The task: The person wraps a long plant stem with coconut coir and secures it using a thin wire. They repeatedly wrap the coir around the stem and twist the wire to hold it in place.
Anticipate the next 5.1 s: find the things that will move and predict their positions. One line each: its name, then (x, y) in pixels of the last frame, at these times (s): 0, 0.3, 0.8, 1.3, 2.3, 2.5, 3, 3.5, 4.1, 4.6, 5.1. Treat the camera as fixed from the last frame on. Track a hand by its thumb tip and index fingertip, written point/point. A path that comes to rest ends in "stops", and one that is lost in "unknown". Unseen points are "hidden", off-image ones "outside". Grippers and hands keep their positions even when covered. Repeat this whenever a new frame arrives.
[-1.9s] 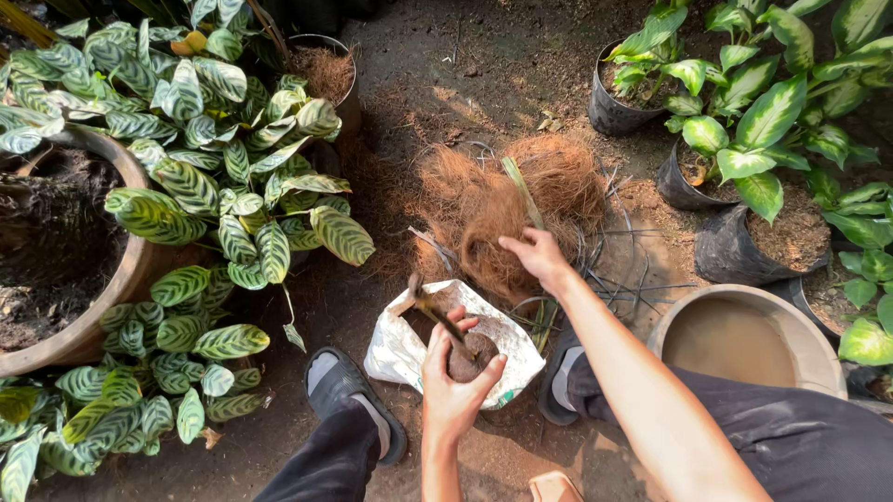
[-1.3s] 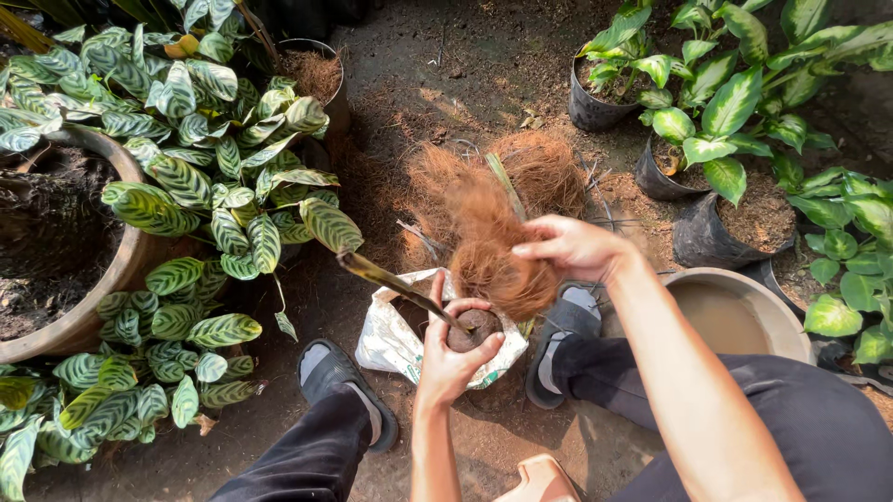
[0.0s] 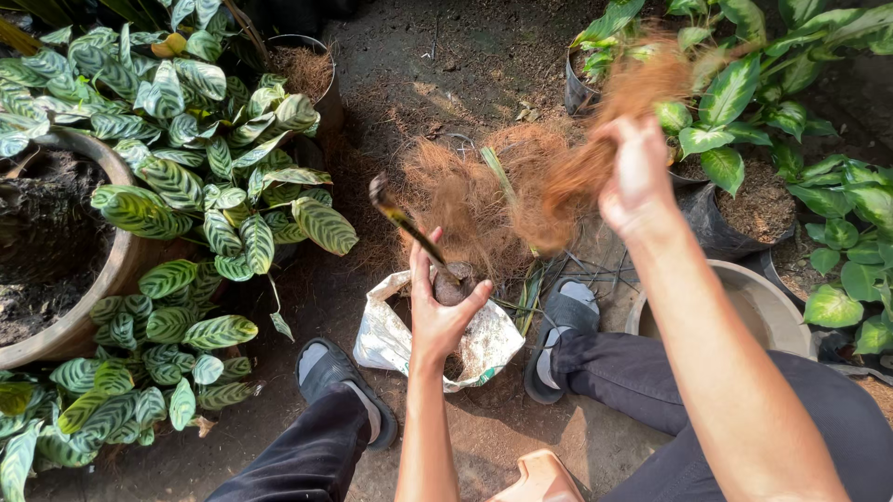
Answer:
long plant stem with soil ball: (426, 247) (397, 247) (378, 262) (382, 256) (435, 213) (457, 196) (505, 168) (450, 180) (477, 176) (523, 168) (558, 172)
clump of brown coconut coir: (607, 139) (543, 184) (551, 159) (513, 206) (511, 296) (506, 314) (512, 286) (502, 282) (485, 291) (493, 286) (498, 268)
left hand: (493, 287)/(440, 228) (482, 300)/(434, 229) (444, 293)/(423, 236) (507, 326)/(465, 251) (513, 327)/(456, 238) (390, 281)/(401, 244) (479, 315)/(480, 294) (466, 311)/(467, 290) (453, 290)/(440, 288) (430, 309)/(425, 291) (427, 314)/(415, 303)
right hand: (606, 129)/(617, 99) (534, 210)/(535, 175) (571, 227)/(589, 152) (502, 226)/(529, 182) (495, 299)/(483, 259) (510, 291)/(492, 252) (524, 249)/(521, 221) (494, 275)/(499, 237) (498, 280)/(490, 249) (499, 279)/(504, 242) (520, 260)/(524, 225)

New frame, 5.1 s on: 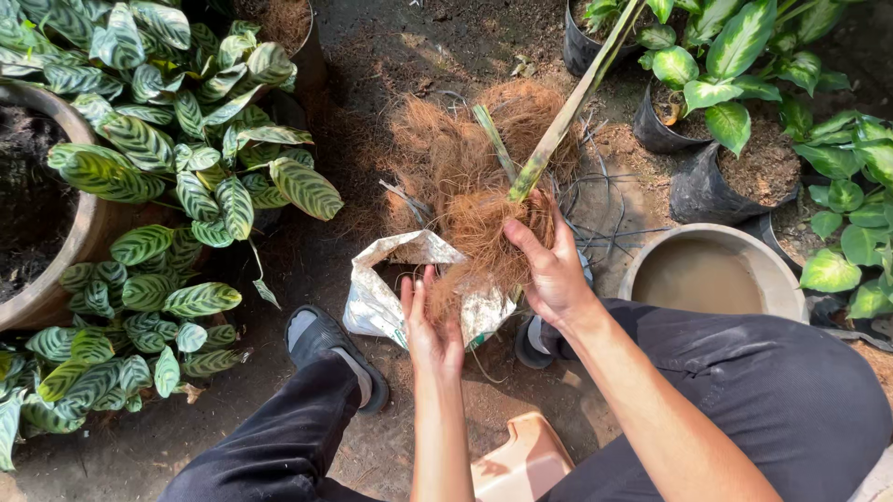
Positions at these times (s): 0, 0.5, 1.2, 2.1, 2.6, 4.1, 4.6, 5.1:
long plant stem with soil ball: (553, 132) (525, 143) (476, 148) (434, 159) (427, 164) (443, 195) (471, 188) (392, 205)
clump of brown coconut coir: (488, 237) (474, 261) (461, 272) (456, 272) (443, 273) (459, 297) (471, 294) (470, 290)
left hand: (416, 285)/(406, 274) (420, 287)/(416, 261) (462, 302)/(424, 263) (484, 292)/(403, 252) (472, 289)/(387, 238) (444, 269)/(451, 253) (494, 275)/(458, 235) (464, 262)/(469, 251)
right hand: (510, 228)/(516, 192) (481, 250)/(492, 211) (462, 269)/(470, 231) (471, 260)/(469, 226) (482, 258)/(479, 217) (477, 262)/(466, 250) (489, 250)/(463, 265) (484, 238)/(464, 248)

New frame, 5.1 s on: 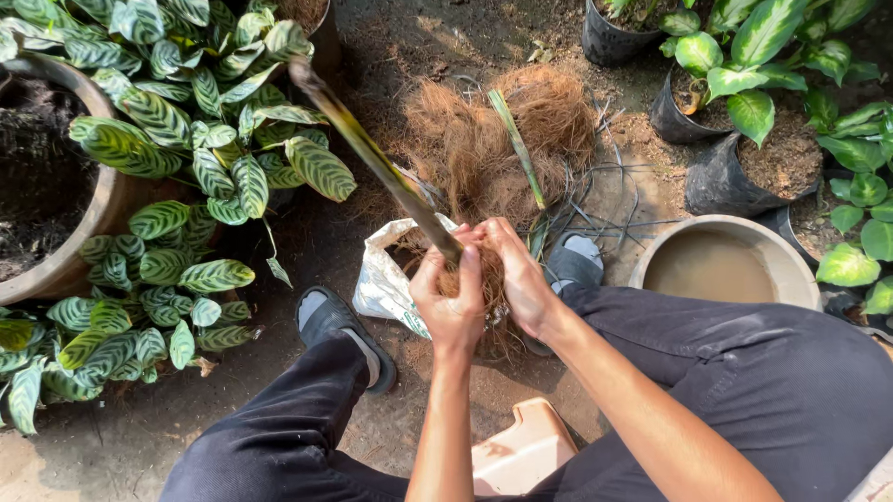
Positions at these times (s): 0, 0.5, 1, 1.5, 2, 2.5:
long plant stem with soil ball: (400, 188) (403, 206) (431, 236) (501, 266) (475, 266) (434, 242)
clump of brown coconut coir: (477, 276) (487, 275) (494, 296) (494, 303) (489, 315) (479, 309)
left hand: (472, 247)/(478, 236) (465, 247)/(463, 239) (480, 268)/(470, 236) (517, 282)/(504, 270) (497, 290)/(499, 280) (488, 285)/(498, 264)
right hand: (493, 224)/(472, 234) (515, 234)/(462, 228) (532, 226)/(465, 244) (528, 256)/(483, 269) (490, 273)/(479, 274) (504, 261)/(473, 265)

